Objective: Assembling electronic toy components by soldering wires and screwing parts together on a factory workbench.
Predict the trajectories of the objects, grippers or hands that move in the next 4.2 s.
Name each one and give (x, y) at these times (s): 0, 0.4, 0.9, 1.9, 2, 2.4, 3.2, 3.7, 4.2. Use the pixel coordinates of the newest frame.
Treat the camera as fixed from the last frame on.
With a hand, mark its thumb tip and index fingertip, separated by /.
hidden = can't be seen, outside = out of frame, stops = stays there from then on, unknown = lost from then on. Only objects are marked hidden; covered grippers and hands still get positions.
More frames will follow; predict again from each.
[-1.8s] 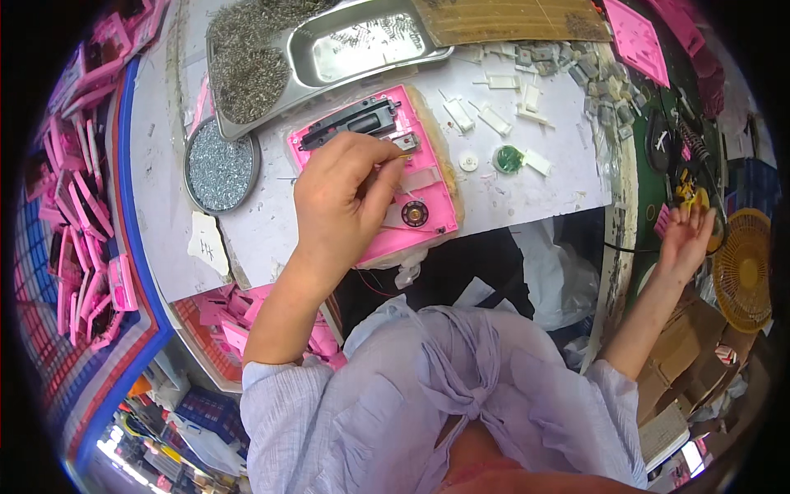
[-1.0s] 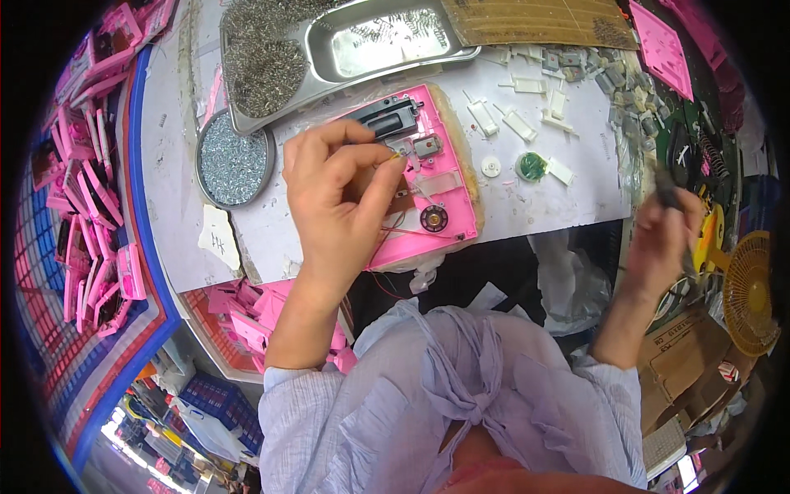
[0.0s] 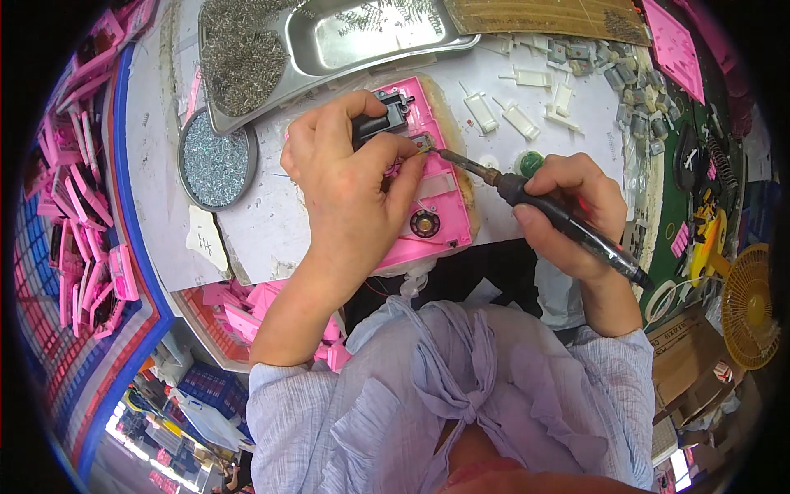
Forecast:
black soldering iron: (546, 210) (544, 216) (536, 217) (560, 217) (561, 216) (559, 218) (559, 215) (543, 206) (529, 208)
left hand: (409, 160)/(402, 151) (410, 160)/(402, 151) (408, 160)/(403, 150) (413, 163)/(403, 156) (413, 163)/(403, 157) (410, 167)/(404, 155) (389, 164)/(391, 146) (406, 152)/(410, 140) (406, 155)/(411, 143)
right hand: (512, 210)/(530, 186) (518, 218)/(536, 199) (509, 216)/(528, 196) (536, 220)/(559, 201) (536, 219)/(559, 200) (533, 219)/(558, 205) (531, 214)/(552, 195) (516, 205)/(536, 187) (505, 208)/(524, 190)

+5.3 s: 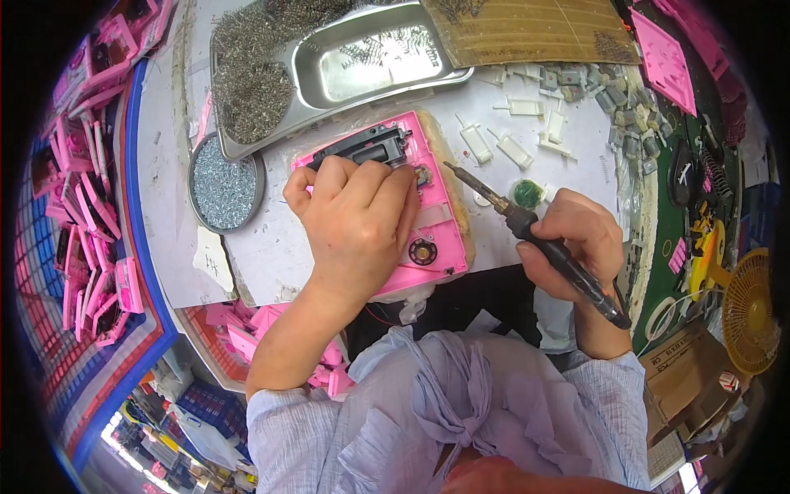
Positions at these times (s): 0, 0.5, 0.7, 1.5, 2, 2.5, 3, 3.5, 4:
black soldering iron: (543, 242) (552, 237) (547, 232) (519, 226) (476, 205) (375, 150) (399, 157) (476, 183) (471, 245)
left hand: (404, 184)/(408, 174) (373, 211)/(333, 163) (338, 220)/(322, 196) (326, 202)/(312, 198) (325, 199)/(310, 195) (345, 177)/(345, 174) (354, 185)/(348, 182) stops
right hand: (515, 241)/(540, 226) (527, 237)/(551, 219) (525, 233)/(546, 215) (492, 235)/(516, 206) (436, 226)/(445, 175) (347, 179)/(326, 117) (380, 181)/(354, 132) (437, 200)/(445, 159) (458, 236)/(449, 222)

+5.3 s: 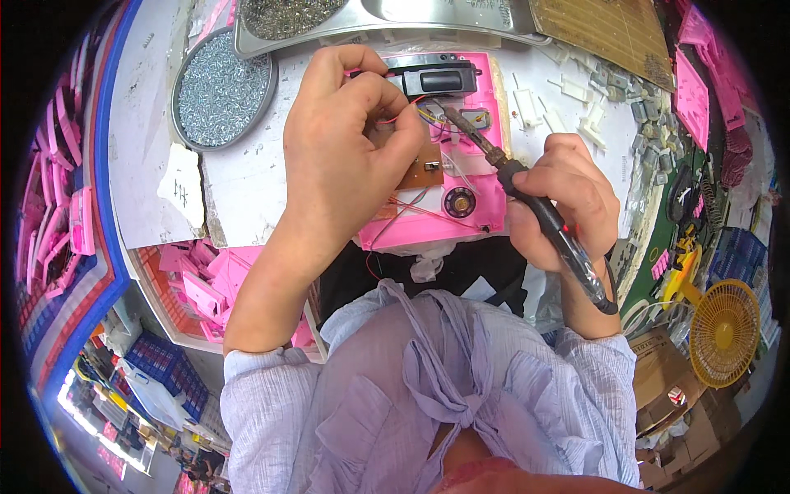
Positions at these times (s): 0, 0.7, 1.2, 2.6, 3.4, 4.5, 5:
black soldering iron: (533, 201) (524, 190) (527, 187) (592, 177) (512, 136) (592, 240) (568, 242)
left hand: (404, 110)/(395, 107) (407, 107)/(397, 106) (407, 104)/(396, 104) (447, 170)/(458, 157) (448, 157)/(438, 151) (437, 186)/(445, 172) (436, 187)/(446, 175)
right hand: (511, 191)/(522, 173) (503, 182)/(511, 160) (509, 181)/(519, 160) (542, 188)/(567, 143) (480, 150)/(489, 102) (579, 245)/(583, 215) (542, 241)/(544, 220)

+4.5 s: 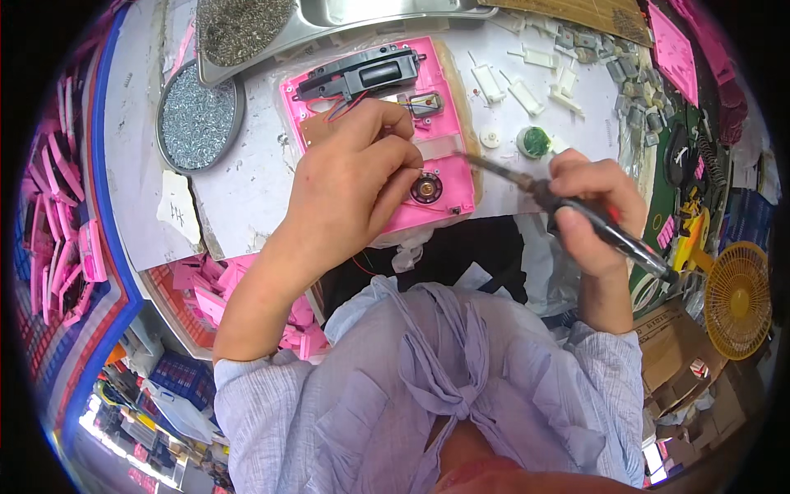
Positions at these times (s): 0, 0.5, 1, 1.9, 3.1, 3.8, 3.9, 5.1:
black soldering iron: (570, 210) (541, 213) (548, 201) (577, 209) (588, 223) (714, 261) (718, 266) (717, 177)
left hand: (405, 175)/(409, 160) (406, 177)/(410, 164) (405, 177)/(411, 164) (410, 180)/(417, 165) (408, 183)/(417, 170) (409, 195)/(415, 179) (410, 196)/(411, 181) (384, 187)/(411, 162)
right hand: (557, 216)/(556, 184) (518, 217)/(514, 195) (524, 199)/(521, 177) (559, 206)/(560, 177) (573, 214)/(575, 188) (709, 247)/(708, 239) (718, 254)/(718, 247) (437, 199)/(438, 183)

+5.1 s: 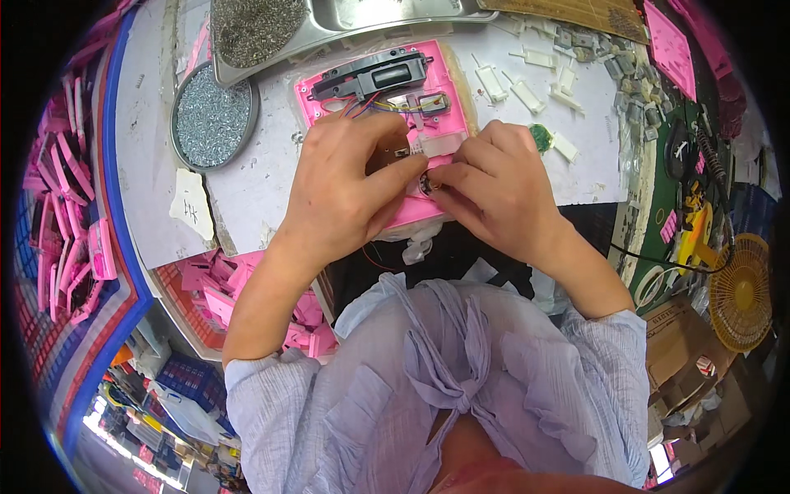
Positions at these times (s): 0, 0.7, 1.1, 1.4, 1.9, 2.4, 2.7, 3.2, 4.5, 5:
left hand: (393, 183)/(419, 158) (392, 179)/(414, 155) (390, 144)/(404, 112) (405, 129)/(421, 97) (410, 128)/(421, 100) (416, 129)/(421, 102) (425, 118)/(438, 92) (431, 117)/(441, 93) (440, 105)/(436, 96) (440, 104)/(436, 93)
right hand: (444, 194)/(445, 178) (446, 193)/(456, 181) (441, 104)/(466, 97) (453, 103)/(468, 95) (461, 101)/(473, 96) (462, 112)/(478, 109) (458, 113)/(474, 111) (471, 116)/(472, 101) (467, 118)/(474, 112) (470, 124)/(470, 111)

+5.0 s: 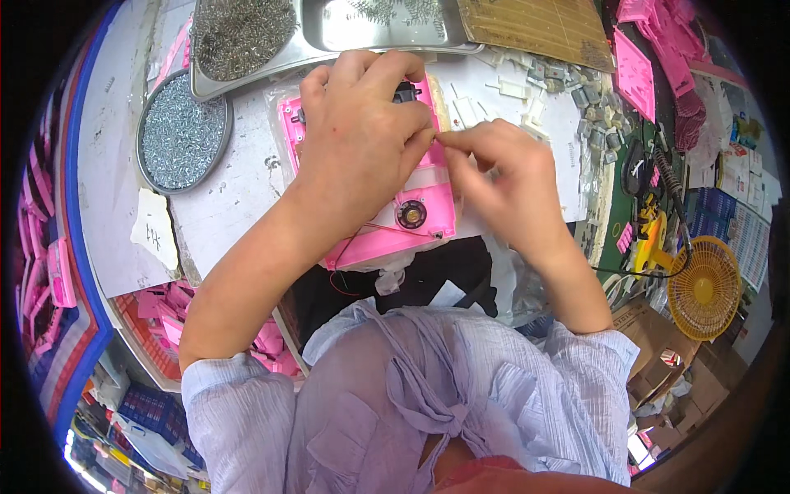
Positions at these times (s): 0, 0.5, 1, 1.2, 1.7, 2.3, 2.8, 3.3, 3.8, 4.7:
pink plastic back cover: hidden hidden hidden hidden hidden hidden hidden (558, 101) (426, 122) (539, 118)
left hand: (421, 135)/(419, 124) (416, 138)/(417, 126) (413, 140)/(420, 126) (414, 140)/(420, 124) (369, 163)/(378, 141) (389, 138)/(397, 118) (404, 139)/(413, 129) (398, 81)/outside (323, 174)/(294, 105) (380, 239)/(407, 207)
right hand: (448, 156)/(449, 143) (436, 141)/(439, 139) (438, 142)/(442, 131) (436, 144)/(442, 135) (439, 150)/(441, 123) (503, 76)/(511, 51) outside (668, 145)/(657, 74) (552, 147)/(549, 62) (624, 158)/(604, 107)

